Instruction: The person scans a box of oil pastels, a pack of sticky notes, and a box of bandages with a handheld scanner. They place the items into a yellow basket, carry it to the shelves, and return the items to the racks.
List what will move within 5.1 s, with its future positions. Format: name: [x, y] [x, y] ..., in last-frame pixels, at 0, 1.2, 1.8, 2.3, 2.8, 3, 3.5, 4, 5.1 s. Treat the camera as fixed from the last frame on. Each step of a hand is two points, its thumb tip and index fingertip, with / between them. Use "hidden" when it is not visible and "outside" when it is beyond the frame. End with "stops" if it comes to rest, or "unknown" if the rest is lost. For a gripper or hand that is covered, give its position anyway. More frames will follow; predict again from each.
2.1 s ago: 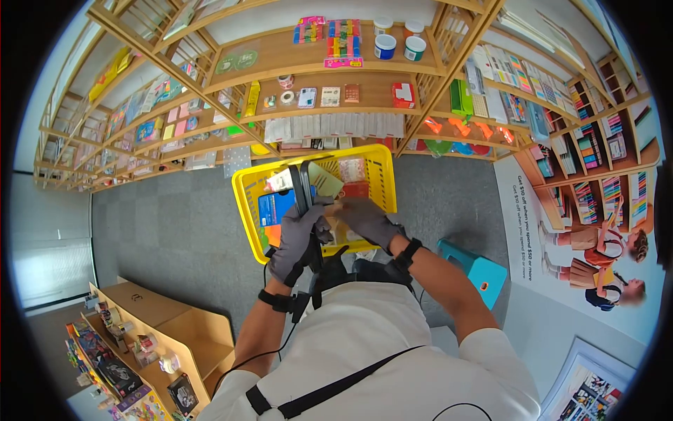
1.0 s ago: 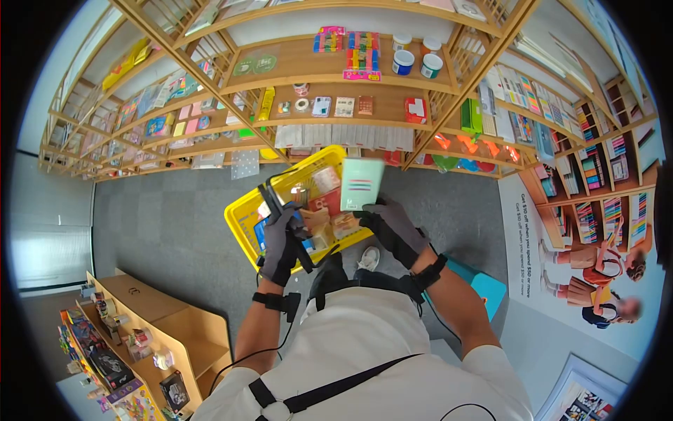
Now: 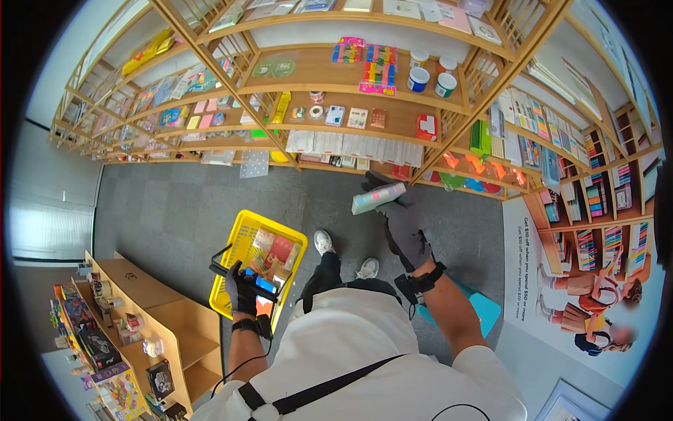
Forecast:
yellow shopping basket: [259, 267] [235, 253] [239, 254] [241, 255] [240, 253] [239, 253] [223, 249] stops
mint green box: [379, 198] [349, 159] [342, 133] [348, 134] [348, 138] [356, 150] [402, 133] [400, 136] [397, 124]
blue box of oil pastels: [263, 287] [239, 268] [246, 267] [248, 268] [245, 266] [241, 267] [229, 269] stops
left hand: [236, 265]/[240, 262] [220, 247]/[225, 247] [232, 253]/[235, 252] [232, 251]/[235, 251] [229, 253]/[231, 251] [227, 251]/[233, 250] [218, 253]/[221, 250] [215, 261]/[208, 260] [217, 263]/[211, 261]
right hand: [379, 200]/[375, 187] [341, 164]/[337, 155] [340, 133]/[338, 122] [351, 116]/[329, 109] [354, 110]/[324, 112] [359, 134]/[347, 134] [393, 133]/[395, 134] [396, 115]/[403, 113] [381, 135]/[388, 124]

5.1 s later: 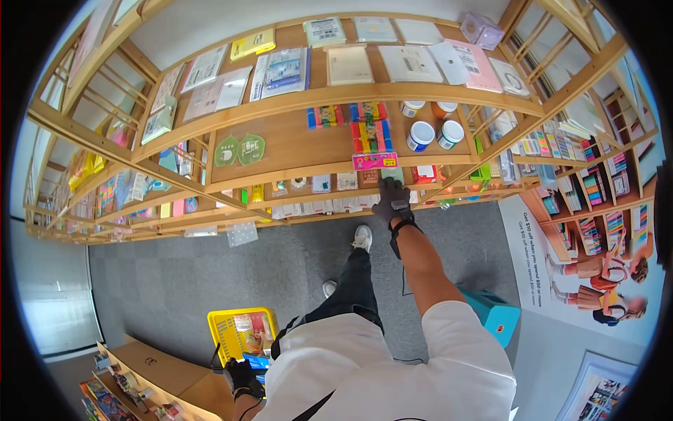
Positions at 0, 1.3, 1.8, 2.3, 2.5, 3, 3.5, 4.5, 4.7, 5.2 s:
yellow shopping basket: [244, 345] [326, 314] [379, 364] [396, 380] [388, 381] [343, 390] [295, 403] [215, 378] [212, 376] [209, 367]
clear plastic marker case with white label: hidden hidden hidden hidden hidden hidden hidden [239, 365] [243, 322] [242, 204]
blue box of oil pastels: [257, 364] [283, 314] [340, 370] [360, 385] [352, 387] [312, 397] [271, 409] [204, 393] [220, 395] [223, 389]
white box with pink edge: hidden [292, 292] [358, 351] [379, 367] [370, 369] [316, 381] [267, 394] [197, 379] [189, 374] [169, 359]
left hand: [246, 363]/[240, 362] [316, 308]/[324, 316] [387, 358]/[390, 365] [404, 378]/[406, 379] [399, 378]/[402, 380] [361, 386]/[365, 386] [305, 398]/[313, 397] [216, 378]/[215, 370] [198, 370]/[204, 367] [188, 365]/[192, 358]
right hand: [378, 195]/[383, 181] [401, 301]/[396, 292] [389, 354]/[392, 340] [382, 373]/[385, 364] [384, 364]/[388, 358] [368, 361]/[376, 357] [321, 392]/[333, 380] [252, 381]/[252, 373] [255, 339]/[256, 329] [259, 223]/[261, 220]

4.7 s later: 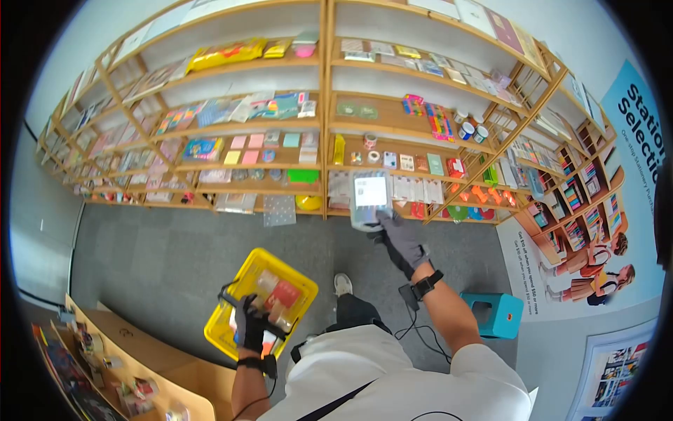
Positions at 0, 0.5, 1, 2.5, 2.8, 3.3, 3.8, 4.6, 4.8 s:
yellow shopping basket: [262, 307] [244, 313] [237, 234] [251, 217] [244, 222] [247, 227] [241, 222] [246, 225] [248, 224]
clear plastic marker case with white label: [370, 199] [380, 127] [279, 222] hidden hidden hidden hidden hidden hidden
blue box of oil pastels: [263, 337] [255, 342] [219, 257] [236, 226] [261, 225] [296, 211] [289, 219] [285, 244] [286, 249]
white box with pink edge: [234, 299] [221, 269] [208, 236] [230, 203] [229, 218] [226, 224] [223, 220] [246, 230] [251, 228]
left hand: [246, 297]/[254, 296] [218, 304]/[224, 299] [242, 231]/[250, 232] [279, 213]/[282, 220] [278, 216]/[282, 223] [265, 220]/[269, 226] [274, 218]/[278, 224] [283, 225]/[286, 234] [284, 227]/[287, 237]
right hand: [381, 212]/[374, 213] [393, 138]/[387, 142] [291, 217]/[291, 218] [268, 228]/[267, 225] [286, 209]/[293, 208] [306, 192]/[313, 187] [294, 207]/[298, 196] [255, 232]/[255, 227] [253, 220]/[257, 225]

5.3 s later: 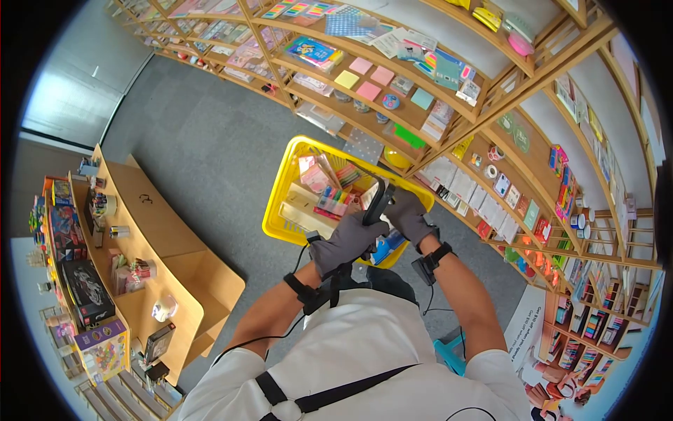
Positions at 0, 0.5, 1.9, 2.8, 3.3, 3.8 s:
yellow shopping basket: [345, 201] [346, 203] [275, 225] [280, 228] [285, 229] [300, 198]
blue box of oil pastels: [387, 246] [377, 258] [304, 216] [304, 211] [313, 204] [339, 189]
pack of colorful clips: [333, 203] [331, 205] [548, 209] [544, 181] [554, 171] [556, 171]
left hand: [385, 226]/[383, 232] [382, 234]/[379, 239] [259, 203]/[269, 207] [258, 211]/[268, 214] [266, 208]/[275, 210] [305, 197]/[308, 192]
right hand: [382, 202]/[388, 196] [345, 207]/[345, 195] [564, 220]/[566, 216] [560, 178]/[565, 172] [551, 172]/[556, 173] [548, 177]/[553, 173]

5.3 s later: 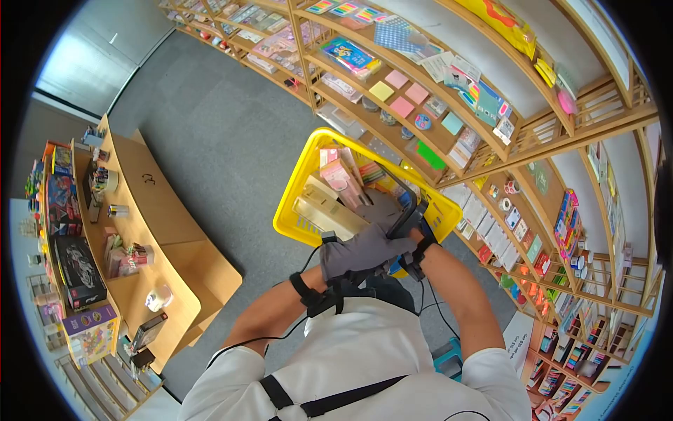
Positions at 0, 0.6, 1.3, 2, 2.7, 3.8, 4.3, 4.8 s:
yellow shopping basket: [365, 202] [360, 204] [345, 203] [360, 193] [370, 197] [366, 204] [377, 203] [377, 208]
blue box of oil pastels: hidden [396, 256] [388, 216] [405, 222] [410, 243] [395, 207] [367, 189] [372, 197]
long pink stationery package: [345, 186] [356, 194] [432, 224] [433, 228] hidden hidden hidden hidden
left hand: [414, 245]/[411, 248] [401, 227]/[399, 233] [366, 196]/[368, 211] [406, 213]/[403, 225] [417, 218]/[414, 227] [395, 210]/[398, 225] [390, 206]/[393, 218] [390, 216]/[389, 230]
right hand: [359, 206]/[364, 195] [373, 220]/[375, 208] [444, 235]/[437, 223] [447, 247]/[437, 226] [410, 222]/[410, 204] [391, 221]/[398, 220] [370, 221]/[375, 214] [395, 223]/[393, 212]

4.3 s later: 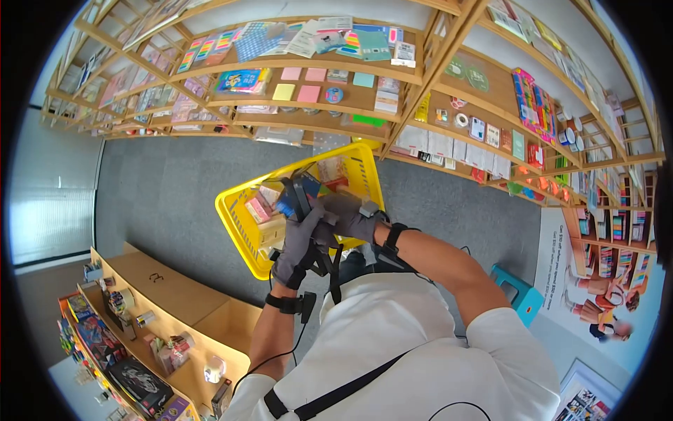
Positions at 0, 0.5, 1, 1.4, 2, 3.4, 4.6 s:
yellow shopping basket: [302, 208] [307, 211] [309, 206] [319, 211] [327, 210] [311, 209] [287, 206]
blue box of oil pastels: [299, 196] [308, 199] [309, 193] [323, 197] [330, 197] [302, 199] [342, 213]
left hand: [315, 203]/[326, 212] [322, 212]/[331, 223] [332, 202]/[340, 215] [343, 208]/[349, 220] [345, 209]/[350, 220] [346, 216]/[350, 223] [326, 207]/[330, 213]
right hand: [316, 222]/[320, 212] [342, 210]/[337, 200] [357, 208]/[360, 201] [356, 213]/[364, 208] [367, 215]/[370, 212] [328, 225]/[330, 216] [352, 205]/[358, 209]

